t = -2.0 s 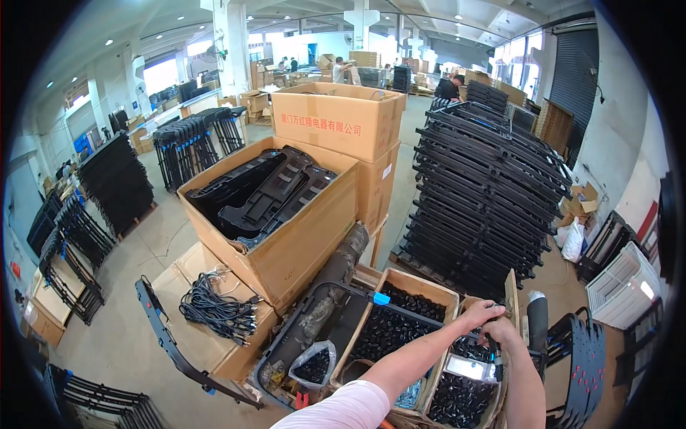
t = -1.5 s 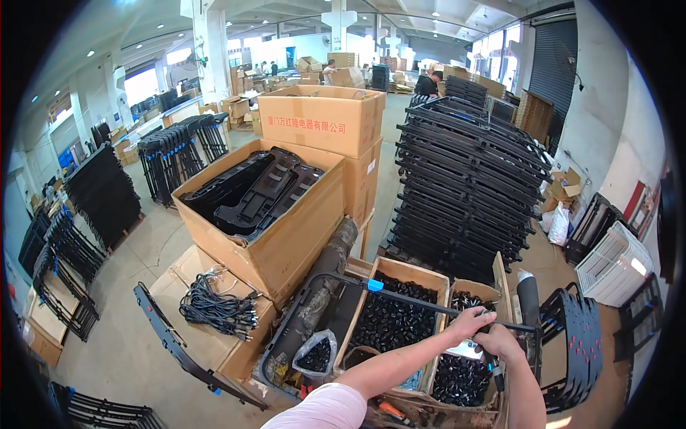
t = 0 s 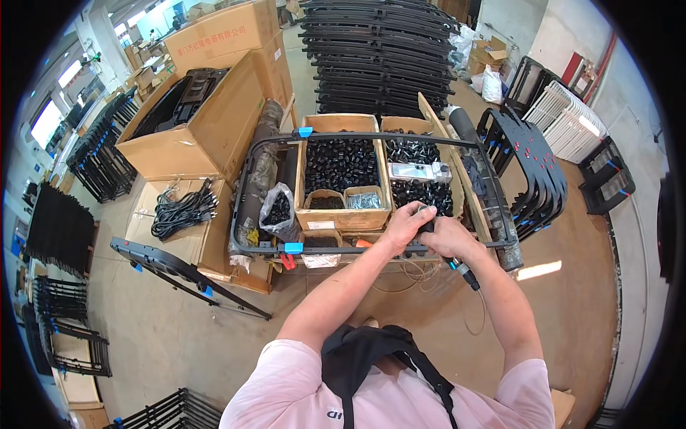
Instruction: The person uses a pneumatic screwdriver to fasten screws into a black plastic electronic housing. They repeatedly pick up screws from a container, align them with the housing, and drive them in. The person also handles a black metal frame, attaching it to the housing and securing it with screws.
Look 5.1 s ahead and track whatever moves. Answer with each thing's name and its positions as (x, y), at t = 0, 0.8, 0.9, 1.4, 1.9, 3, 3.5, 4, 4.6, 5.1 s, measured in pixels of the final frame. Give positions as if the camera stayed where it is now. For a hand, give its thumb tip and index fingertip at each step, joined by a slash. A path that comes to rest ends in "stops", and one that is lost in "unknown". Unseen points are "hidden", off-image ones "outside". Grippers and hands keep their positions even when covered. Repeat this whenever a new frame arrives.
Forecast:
black pneumatic screwdriver: (445, 252) (442, 260) (440, 256) (439, 251) (401, 215) (306, 184) stops
left hand: (432, 210)/(432, 215) (428, 223)/(428, 224) (428, 222)/(428, 225) (432, 218)/(432, 222) (390, 187)/(392, 192) (300, 167)/(300, 182) (302, 167)/(299, 181) (304, 164)/(294, 175) (304, 165)/(293, 175) (305, 169)/(290, 179)
right hand: (424, 240)/(435, 249) (417, 250)/(424, 245) (421, 254)/(425, 250) (425, 252)/(427, 245) (403, 229)/(404, 205) (308, 191)/(311, 172) (307, 189)/(310, 168) (305, 189)/(311, 165) (305, 191)/(307, 174) (305, 194)/(307, 178)

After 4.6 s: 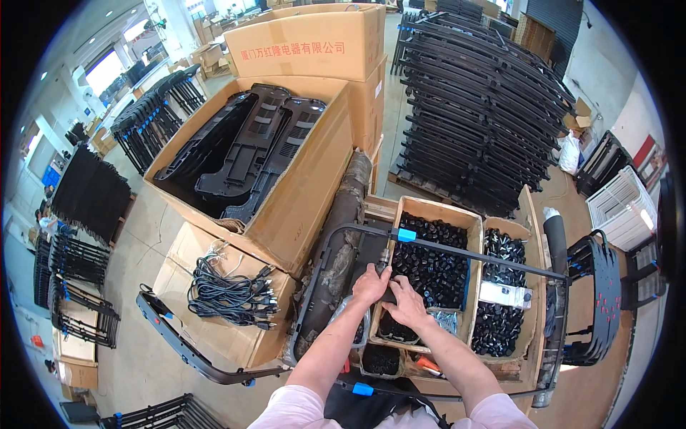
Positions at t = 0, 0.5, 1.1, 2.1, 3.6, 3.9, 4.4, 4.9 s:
black pneumatic screwdriver: (387, 290) (383, 293) (400, 298) (400, 292) (399, 292) (399, 303) (392, 395) (357, 428)
left hand: (390, 268)/(371, 269) (389, 273)/(366, 273) (404, 282)/(384, 282) (404, 276)/(384, 272) (407, 277)/(386, 273) (406, 287)/(384, 282) (396, 377)/(385, 371) (356, 412)/(350, 413)
right hand: (385, 306)/(391, 284) (383, 310)/(390, 289) (403, 317)/(411, 289) (401, 311)/(411, 281) (400, 310)/(405, 290) (401, 321)/(407, 298) (395, 409)/(401, 385) outside/(365, 418)

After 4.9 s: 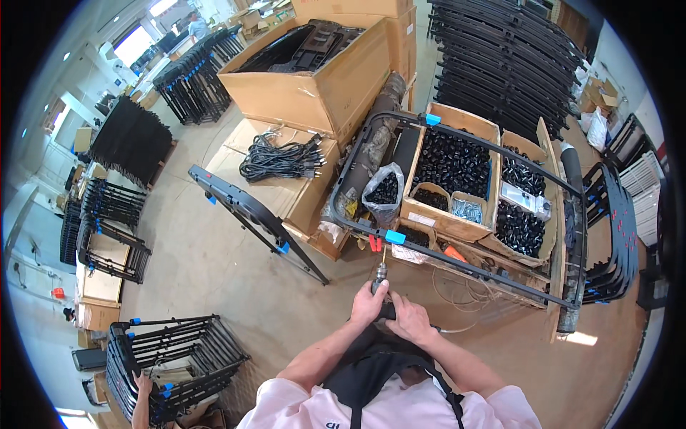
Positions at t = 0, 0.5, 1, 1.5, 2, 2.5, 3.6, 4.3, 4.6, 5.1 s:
black pneumatic screwdriver: (385, 306) (378, 298) (381, 292) (381, 290) (378, 293) (384, 304) (391, 296) (390, 295) (388, 298) (395, 323)
left hand: (386, 282)/(379, 292) (379, 273)/(372, 283) (382, 269)/(374, 276) (384, 265)/(375, 273) (381, 270)/(374, 277) (387, 281)/(381, 290) (396, 273)/(384, 274) (397, 275)/(383, 275) (395, 277)/(382, 279) (401, 304)/(392, 310)
right hand: (389, 322)/(394, 293) (377, 312)/(387, 287) (376, 308)/(391, 280) (376, 304)/(383, 284) (373, 308)/(380, 291) (380, 319)/(392, 299) (388, 311)/(404, 281) (387, 313)/(394, 285) (383, 314)/(392, 286) (394, 338)/(409, 313)

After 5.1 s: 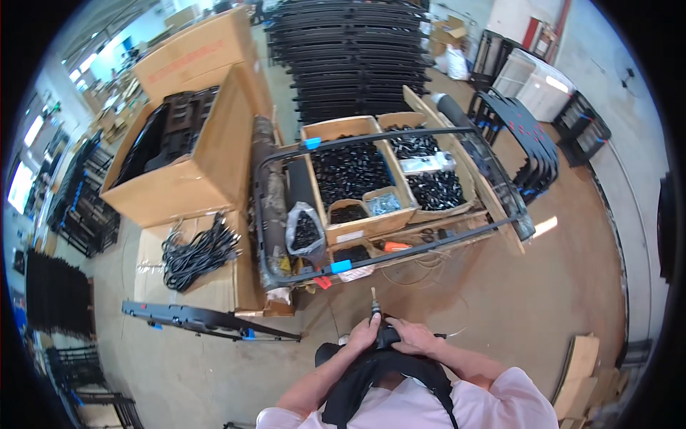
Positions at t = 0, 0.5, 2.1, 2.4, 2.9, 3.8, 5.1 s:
black pneumatic screwdriver: (386, 334) (464, 250) hidden (469, 235) stops
black round-headed screw: hidden hidden (442, 174) (469, 126) (480, 126) stops
black round-headed screw: hidden hidden (464, 195) (479, 205) (499, 207) (528, 226) (522, 225)
left hand: (380, 316)/(375, 325) (431, 258)/(428, 257) (438, 182)/(434, 183) (462, 139)/(461, 133) (468, 133)/(473, 128) stops
right hand: (396, 345)/(393, 318) (463, 266)/(471, 251) (464, 199)/(462, 194) (482, 207)/(478, 203) (500, 210)/(498, 206) (527, 229)/(529, 224) (520, 224)/(527, 224)

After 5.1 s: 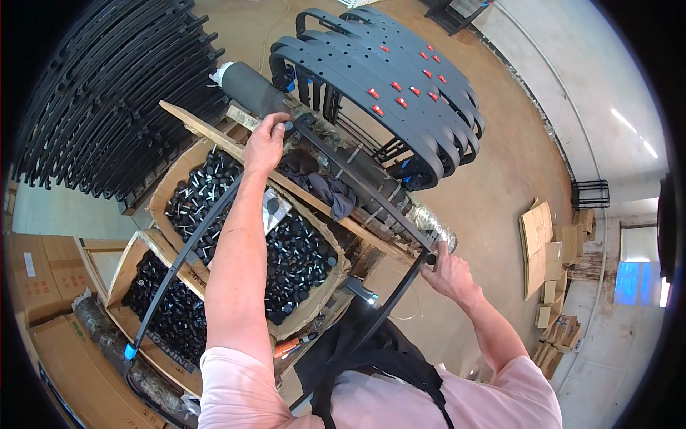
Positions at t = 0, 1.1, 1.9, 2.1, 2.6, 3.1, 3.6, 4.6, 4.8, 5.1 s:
black metal frame with blue clips: (279, 284) (279, 284) (276, 292) (275, 291) (273, 288) (270, 284) (268, 292) (252, 304) stops
left hand: (289, 127)/(288, 117) (285, 127)/(290, 119) (302, 132)/(267, 108) (234, 125)/(209, 122) (233, 129)/(207, 123) (294, 130)/(275, 109) (305, 135)/(278, 116) (297, 133)/(283, 125) (297, 129)/(284, 124) (300, 129)/(288, 126)
right hand: (427, 262)/(439, 249) (445, 270)/(444, 264) (425, 260)/(441, 256) (425, 261)/(440, 258) (423, 261)/(437, 258) (421, 262)/(435, 259) (420, 260)/(434, 254) (419, 254)/(435, 250) (419, 255)/(435, 250) (422, 258)/(438, 246)

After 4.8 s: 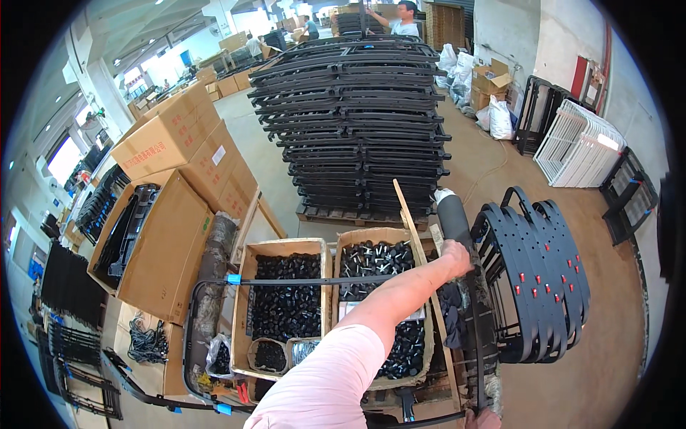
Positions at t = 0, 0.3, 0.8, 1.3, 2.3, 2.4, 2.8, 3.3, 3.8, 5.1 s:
black round-headed screw: hidden hidden hidden hidden hidden hidden hidden hidden (369, 355) (325, 271)
black round-headed screw: hidden hidden hidden hidden hidden hidden hidden (381, 344) (317, 374) (305, 418)
left hand: (464, 271)/(459, 262) (466, 273)/(460, 265) (447, 296)/(440, 291) (378, 292)/(377, 288) (384, 292)/(381, 288) (383, 293)/(380, 290) (389, 292)/(384, 290) (381, 349)/(377, 345) (327, 377)/(329, 374) (312, 421)/(310, 411)
right hand: (470, 408)/(481, 415) (468, 414)/(486, 415) (471, 413)/(483, 418) (474, 413)/(486, 418) (471, 415)/(482, 420) (471, 415)/(482, 419) (472, 414)/(484, 419) (413, 386)/(420, 365) (364, 360)/(366, 349) (320, 269)/(336, 267)

